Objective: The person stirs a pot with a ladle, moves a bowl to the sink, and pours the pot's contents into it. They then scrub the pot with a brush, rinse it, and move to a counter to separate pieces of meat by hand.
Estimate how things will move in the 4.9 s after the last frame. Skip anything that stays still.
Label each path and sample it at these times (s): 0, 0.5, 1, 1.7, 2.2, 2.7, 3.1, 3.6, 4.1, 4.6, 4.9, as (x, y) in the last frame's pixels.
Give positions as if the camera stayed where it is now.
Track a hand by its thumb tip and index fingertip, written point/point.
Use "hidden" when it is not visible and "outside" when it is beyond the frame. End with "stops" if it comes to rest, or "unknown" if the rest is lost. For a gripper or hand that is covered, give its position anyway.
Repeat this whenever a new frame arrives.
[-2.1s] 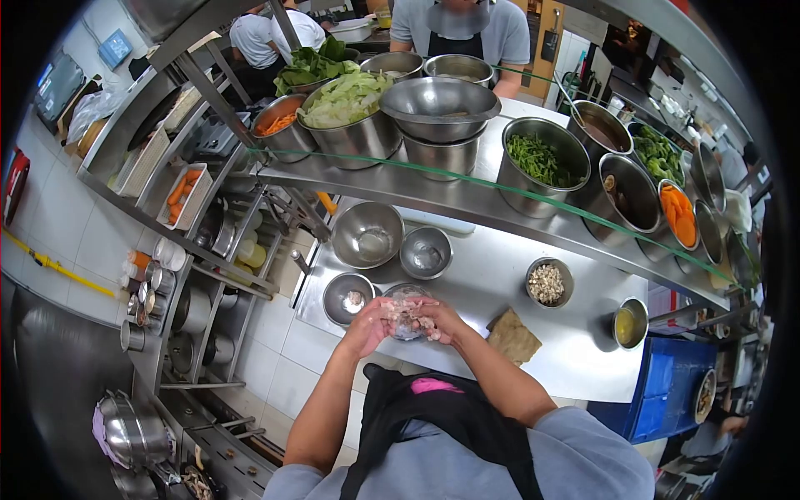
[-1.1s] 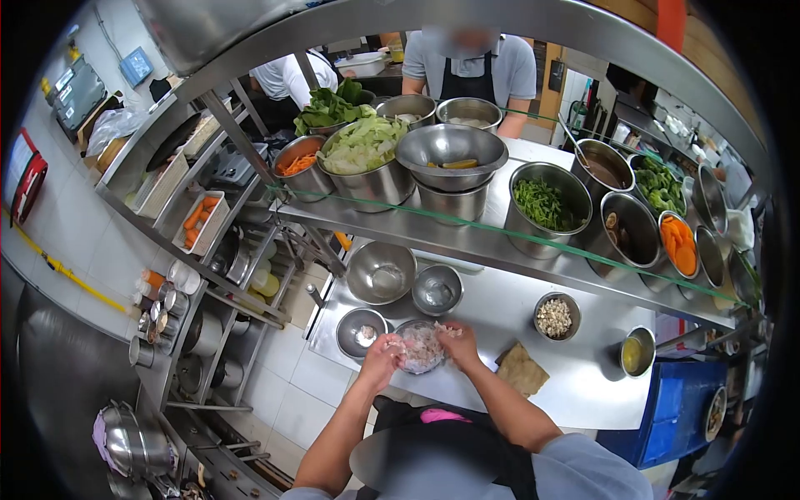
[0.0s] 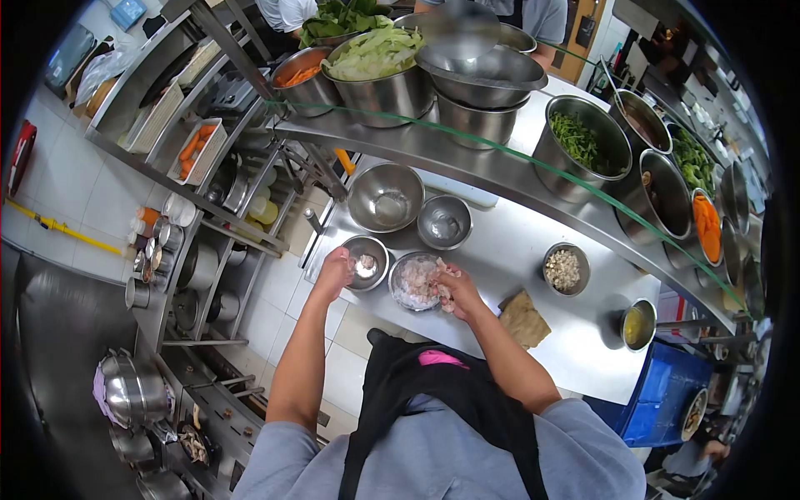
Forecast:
clump of raw pink meat: (440, 287) (434, 286) (433, 285) (427, 278) (424, 284) (420, 285) (427, 287) (423, 294) (428, 285) stops
left hand: (350, 258)/(350, 253) (415, 282)/(426, 255) (423, 285)/(422, 273) (407, 273)/(406, 269) (410, 269)/(413, 262) (406, 268)/(412, 262) (398, 268)/(401, 262) (395, 260)/(400, 263) (389, 268)/(392, 260) (356, 254)/(358, 250) (359, 261)/(357, 250)
right hand: (436, 272)/(436, 267) (437, 277)/(425, 268) (428, 274)/(428, 275) (425, 269)/(427, 267) (422, 273)/(418, 273) (414, 282)/(414, 279) (422, 274)/(421, 273) (415, 277)/(412, 275) (418, 274)/(417, 273) (435, 268)/(431, 263) (437, 275)/(427, 260)

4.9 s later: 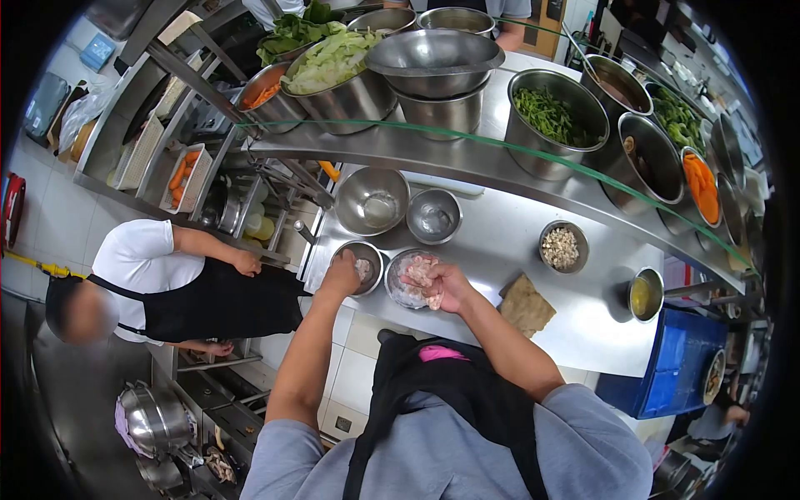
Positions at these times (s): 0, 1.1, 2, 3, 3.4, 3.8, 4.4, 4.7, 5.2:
left hand: (353, 266)/(350, 256) (399, 274)/(400, 262) (399, 275)/(399, 269) (385, 279)/(382, 281) (368, 279)/(368, 281) (346, 280)/(345, 274) (402, 272)/(398, 258) (392, 271)/(395, 260) (401, 280)/(397, 268)
right hand: (430, 271)/(418, 257) (413, 270)/(408, 261) (409, 278)/(409, 275) (430, 253)/(418, 253) (425, 271)/(414, 266) (427, 265)/(417, 258) (411, 260)/(410, 257) (418, 259)/(416, 255) (417, 276)/(421, 273)

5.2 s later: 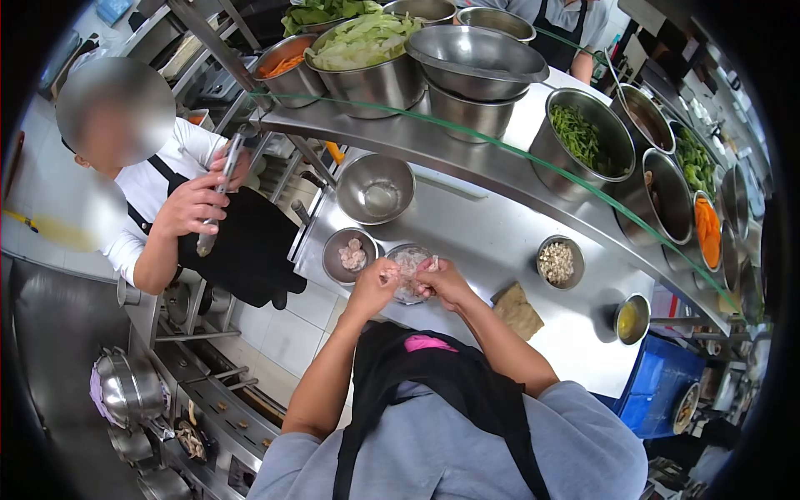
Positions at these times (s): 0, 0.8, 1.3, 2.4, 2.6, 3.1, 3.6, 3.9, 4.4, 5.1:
clump of raw pink meat: (425, 274) (417, 277) (428, 279) (418, 278) (414, 274) (401, 278) (410, 277) (409, 280) (424, 269) (413, 277)
left hand: (397, 275)/(395, 262) (403, 274)/(409, 261) (367, 274)/(366, 265) (411, 282)/(420, 261) (399, 274)/(401, 260) (391, 267)/(400, 261) (401, 270)/(401, 262) (399, 267)/(403, 265) (389, 264)/(392, 261) (392, 272)/(389, 264)
right hand: (414, 273)/(419, 271) (413, 281)/(413, 291) (427, 270)/(427, 280) (416, 270)/(410, 267) (422, 266)/(415, 267) (410, 268)/(409, 269) (411, 275)/(411, 278) (407, 276)/(408, 277) (426, 259)/(430, 259) (407, 275)/(405, 275)

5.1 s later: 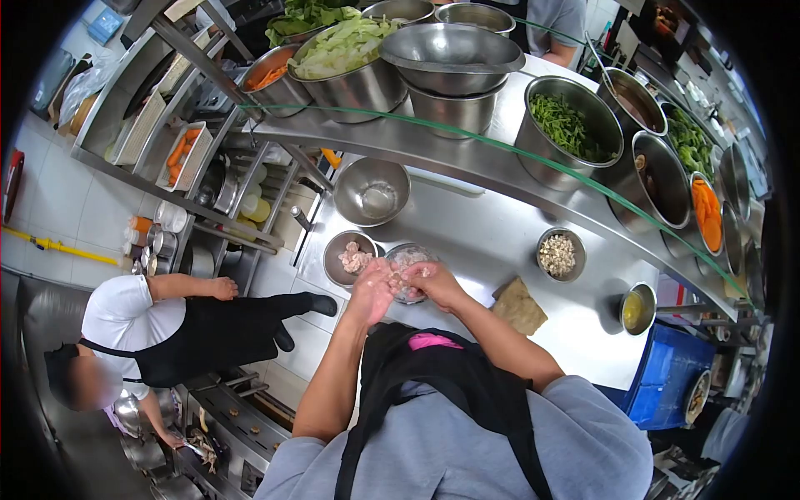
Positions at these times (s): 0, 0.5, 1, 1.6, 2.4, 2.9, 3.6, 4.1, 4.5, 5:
clump of raw pink meat: (410, 276) (424, 270) (427, 274) (405, 266) (413, 272) (408, 269) (420, 272) stops
left hand: (389, 272)/(386, 264) (344, 260)/(345, 254) (397, 273)/(394, 257) (404, 272)/(402, 257) (406, 273)/(410, 254) (387, 261)/(391, 256) (383, 268)/(382, 264) (374, 276)/(368, 267) (340, 254)/(345, 249) (353, 249)/(353, 242)
right hand: (405, 275)/(403, 275) (427, 261)/(417, 260) (441, 253)/(433, 256) (422, 257)/(421, 256) (410, 263)/(407, 260) (420, 255)/(422, 255) stops

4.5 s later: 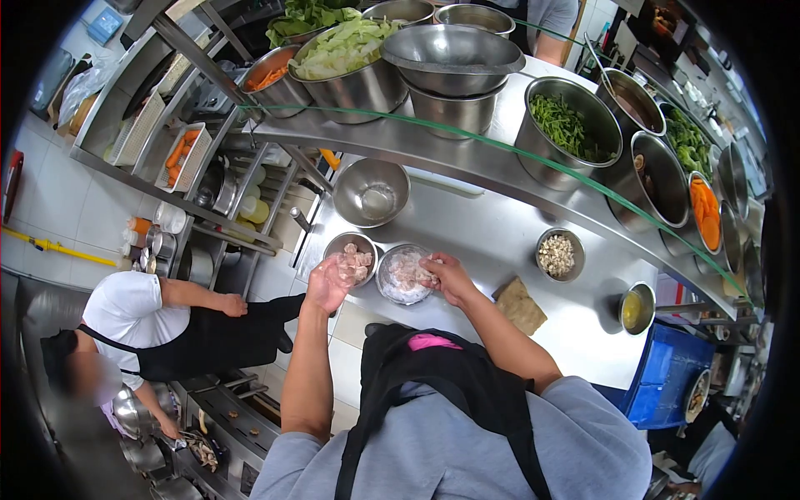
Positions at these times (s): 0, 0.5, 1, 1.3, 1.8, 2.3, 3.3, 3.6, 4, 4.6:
left hand: (340, 255)/(344, 249) (353, 250)/(352, 243) (411, 272)/(410, 255) (397, 267)/(397, 261) (399, 267)/(404, 260) (385, 266)/(387, 260) (400, 272)/(402, 257) (372, 269)/(372, 257) (362, 268)/(361, 254) (348, 266)/(344, 251)
right hand: (423, 257)/(427, 258) (419, 259)/(421, 260) (413, 263)/(409, 260) (414, 262)/(411, 256) (410, 270)/(407, 265) (413, 267)/(410, 264) (409, 266)/(406, 269) (415, 264)/(406, 266) (420, 263)/(411, 264) (422, 256)/(412, 256)

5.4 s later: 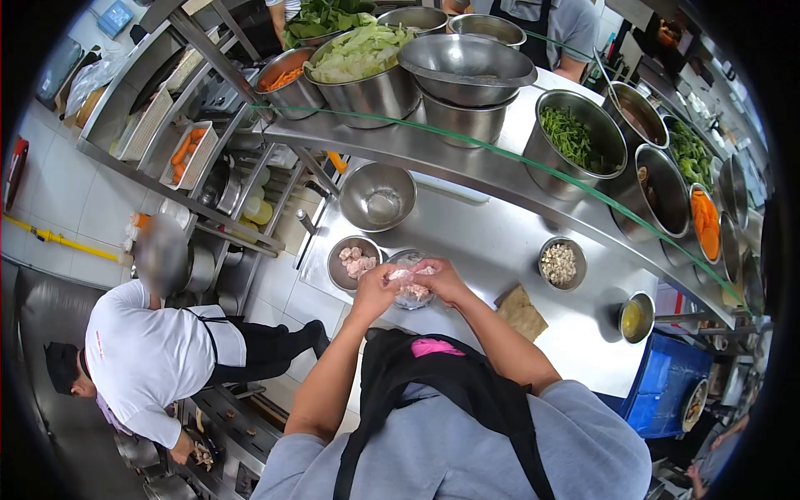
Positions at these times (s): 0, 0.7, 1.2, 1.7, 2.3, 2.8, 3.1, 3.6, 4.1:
left hand: (404, 277)/(401, 268) (389, 271)/(392, 261) (390, 262)/(395, 262) (391, 261)/(393, 257) (411, 268)/(411, 265) (386, 268)/(386, 261) (372, 269)/(370, 267) (359, 264)/(359, 251) (417, 281)/(415, 270)
right hand: (410, 274)/(412, 271) (420, 270)/(420, 269) (422, 272)/(422, 271) (426, 272)/(427, 269) (418, 271)/(418, 270) (422, 272)/(419, 270) (429, 265)/(426, 263) (433, 263)/(424, 259) (426, 270)/(416, 258)

